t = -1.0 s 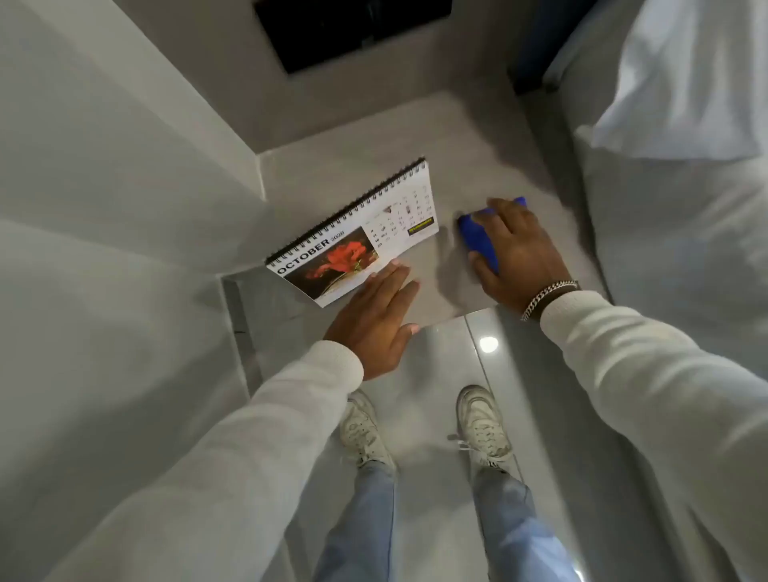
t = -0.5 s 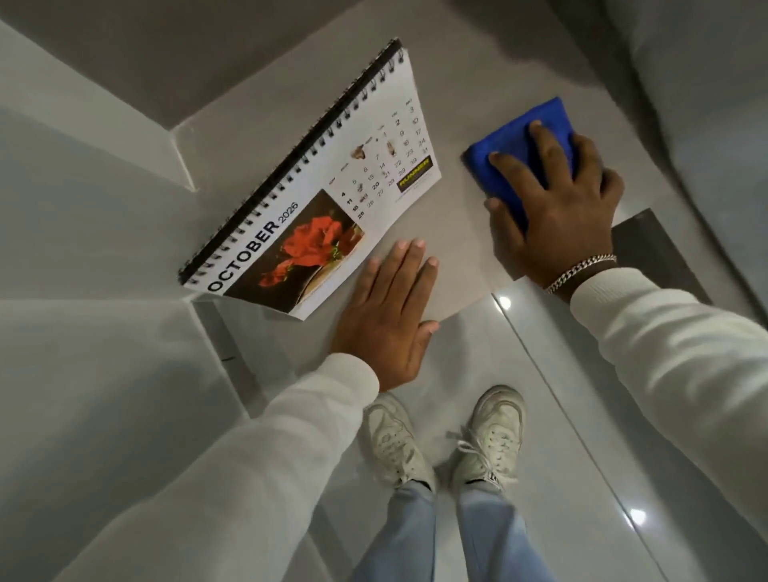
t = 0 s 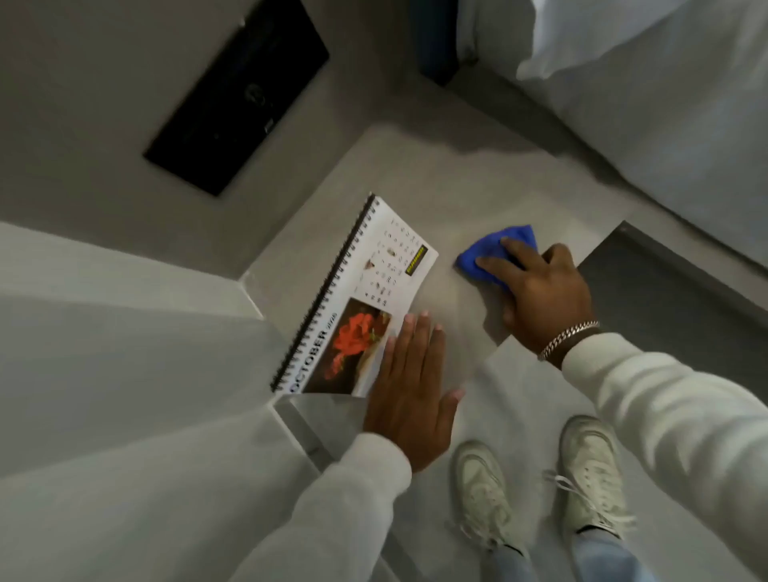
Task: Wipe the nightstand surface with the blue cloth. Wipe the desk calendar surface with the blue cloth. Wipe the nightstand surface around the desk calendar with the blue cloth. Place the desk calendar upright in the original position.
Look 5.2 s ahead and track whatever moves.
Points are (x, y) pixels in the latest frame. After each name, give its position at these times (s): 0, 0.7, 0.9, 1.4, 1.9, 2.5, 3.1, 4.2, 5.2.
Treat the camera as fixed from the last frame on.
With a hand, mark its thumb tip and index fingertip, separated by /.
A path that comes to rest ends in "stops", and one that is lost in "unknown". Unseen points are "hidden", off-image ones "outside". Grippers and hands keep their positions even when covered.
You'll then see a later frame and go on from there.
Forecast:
blue cloth: (496, 252) (413, 272) (389, 312) (379, 308) (378, 296) (382, 303) (405, 239) (496, 204) (475, 228)
spiral-bound desk calendar: (358, 302) (365, 299) (363, 299) (356, 291) (356, 292) (355, 292) (355, 294) (343, 296) (279, 236)
left hand: (457, 388)/(434, 328) (370, 333)/(354, 245) (370, 333)/(355, 244) (368, 328)/(356, 241) (370, 330)/(358, 244) (371, 333)/(358, 244) (371, 336)/(357, 246) (360, 338)/(295, 297) (168, 266)/(211, 259)
right hand: (507, 291)/(488, 259) (400, 285)/(425, 249) (367, 336)/(392, 291) (359, 338)/(382, 295) (353, 333)/(376, 291) (351, 344)/(380, 297) (382, 285)/(406, 227) (477, 284)/(479, 217) (362, 172)/(312, 154)

